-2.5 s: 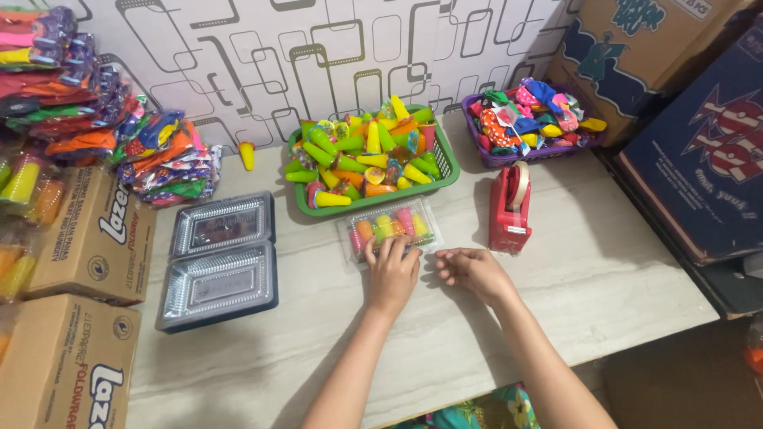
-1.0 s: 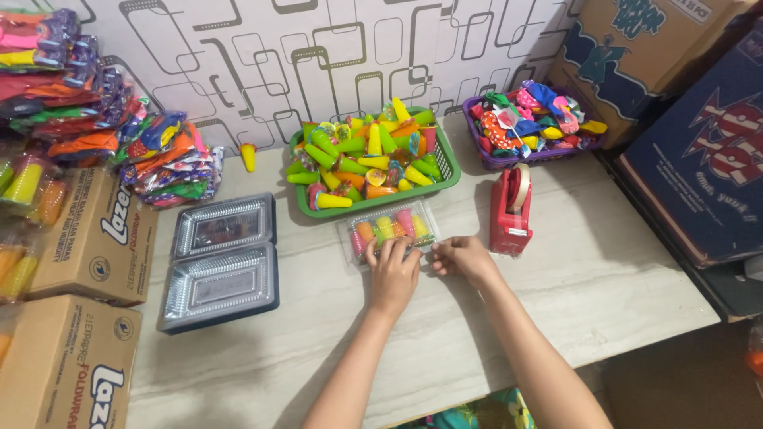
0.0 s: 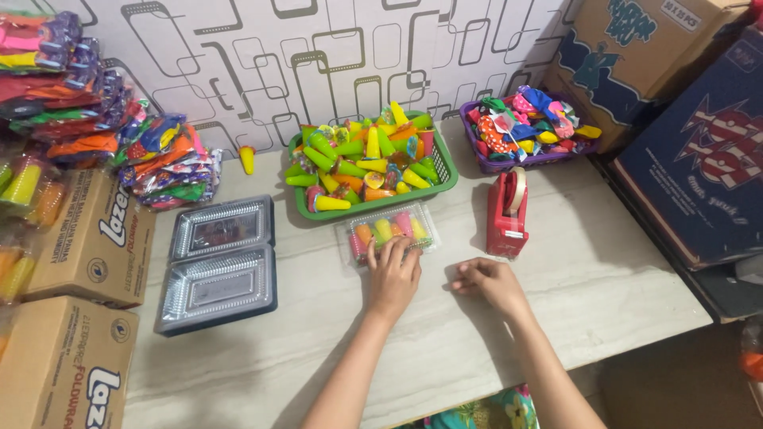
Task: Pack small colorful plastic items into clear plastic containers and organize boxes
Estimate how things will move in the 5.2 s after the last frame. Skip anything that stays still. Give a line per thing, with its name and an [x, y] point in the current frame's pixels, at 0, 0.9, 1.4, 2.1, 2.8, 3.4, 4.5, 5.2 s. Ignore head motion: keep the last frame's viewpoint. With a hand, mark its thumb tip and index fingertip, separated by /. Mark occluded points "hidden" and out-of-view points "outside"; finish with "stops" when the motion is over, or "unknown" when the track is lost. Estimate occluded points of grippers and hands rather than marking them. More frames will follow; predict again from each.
left hand: [414, 258]/[420, 255] [401, 261]/[403, 259] [388, 268]/[393, 265] [387, 269]/[391, 266] [387, 271]/[391, 266] [387, 271]/[391, 266] [382, 267]/[383, 272] [372, 270]/[375, 273]
right hand: [463, 268]/[460, 271] [515, 229]/[516, 232] [513, 226]/[515, 229] [518, 231]/[518, 237] [520, 243]/[517, 249] [515, 244]/[518, 246] [515, 247]/[520, 250] [464, 269]/[465, 269]

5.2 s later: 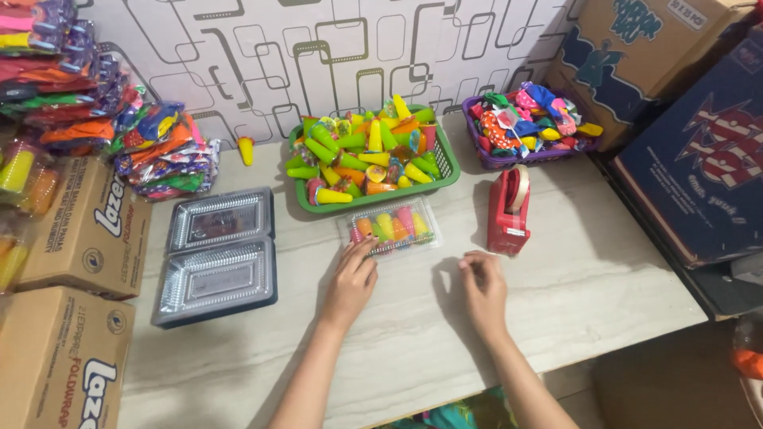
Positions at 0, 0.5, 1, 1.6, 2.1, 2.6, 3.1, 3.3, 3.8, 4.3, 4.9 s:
left hand: [373, 262]/[375, 266] [366, 263]/[366, 265] [364, 264]/[364, 264] [360, 260]/[355, 259] [351, 257]/[348, 259] [352, 259]/[348, 259] [352, 260]/[348, 259] [353, 259]/[348, 259] stops
right hand: [464, 263]/[466, 263] [385, 268]/[391, 263] [380, 264]/[380, 264] [379, 263]/[381, 263] [380, 263]/[381, 263] [376, 263]/[378, 265] [374, 262]/[375, 264] [373, 263]/[375, 263] [376, 261]/[377, 265] [376, 264]/[385, 268] [391, 260]/[387, 270]

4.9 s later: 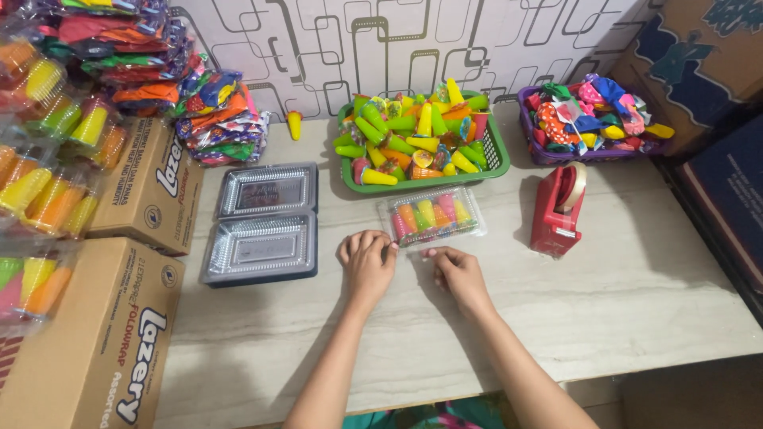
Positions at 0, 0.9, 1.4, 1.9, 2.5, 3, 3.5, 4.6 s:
left hand: [395, 247]/[391, 249] [395, 247]/[390, 248] [396, 248]/[390, 248] [394, 248]/[389, 250] [394, 249]/[390, 250] [391, 248]/[387, 250] [374, 242]/[374, 246] [375, 243]/[371, 230]
right hand: [431, 249]/[426, 258] [426, 259]/[414, 254] [429, 257]/[413, 252] [423, 260]/[411, 254] [411, 252]/[411, 257] [427, 243]/[428, 251] [457, 243]/[456, 249] [478, 231]/[478, 229]

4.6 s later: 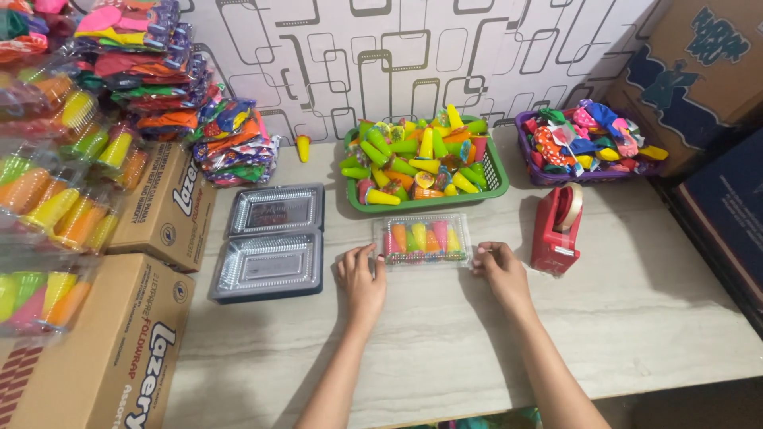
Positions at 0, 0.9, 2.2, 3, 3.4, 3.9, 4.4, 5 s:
clear plastic container filled with colorful cones: [423, 240] [418, 246] [116, 247] [34, 282] [24, 285] [29, 286] stops
left hand: [379, 260]/[374, 248] [381, 259]/[374, 239] [3, 297]/outside outside outside outside [165, 319]/[114, 319] [310, 282]/[311, 273]
right hand: [479, 249]/[479, 247] [463, 247]/[459, 250] [175, 236]/[183, 237] [105, 273]/[109, 275] [77, 283]/[90, 282] [136, 256]/[147, 258] [275, 224]/[275, 226] [328, 281]/[329, 264]

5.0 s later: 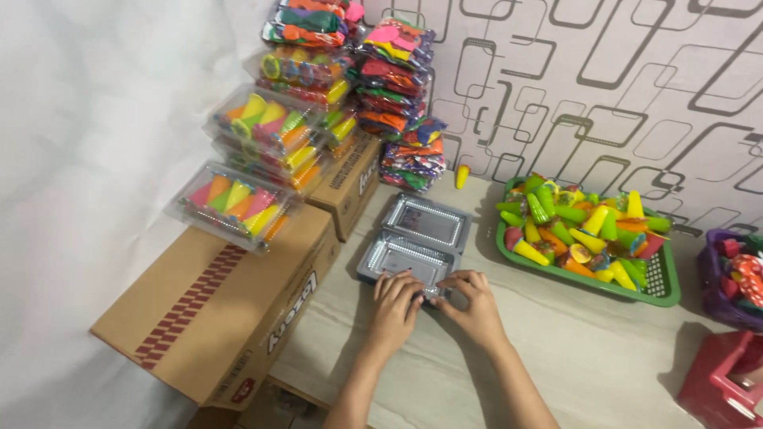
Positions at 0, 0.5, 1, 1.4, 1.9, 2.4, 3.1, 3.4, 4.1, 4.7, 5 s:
left hand: [421, 296]/[424, 288] [415, 296]/[413, 285] [419, 296]/[413, 284] [423, 297]/[413, 284] [426, 297]/[416, 289] [436, 300]/[418, 290] [431, 299]/[406, 277] [418, 293]/[372, 267] [396, 280]/[365, 260] [397, 269]/[365, 244] [401, 273]/[370, 244]
right hand: [433, 302]/[439, 287] [433, 297]/[433, 292] [441, 291]/[444, 292] [441, 287]/[443, 290] [442, 291]/[445, 294] [442, 287]/[444, 295] [442, 300]/[442, 285] [440, 305]/[441, 288] [443, 287]/[442, 280] [443, 281]/[448, 256] [444, 266]/[450, 251]

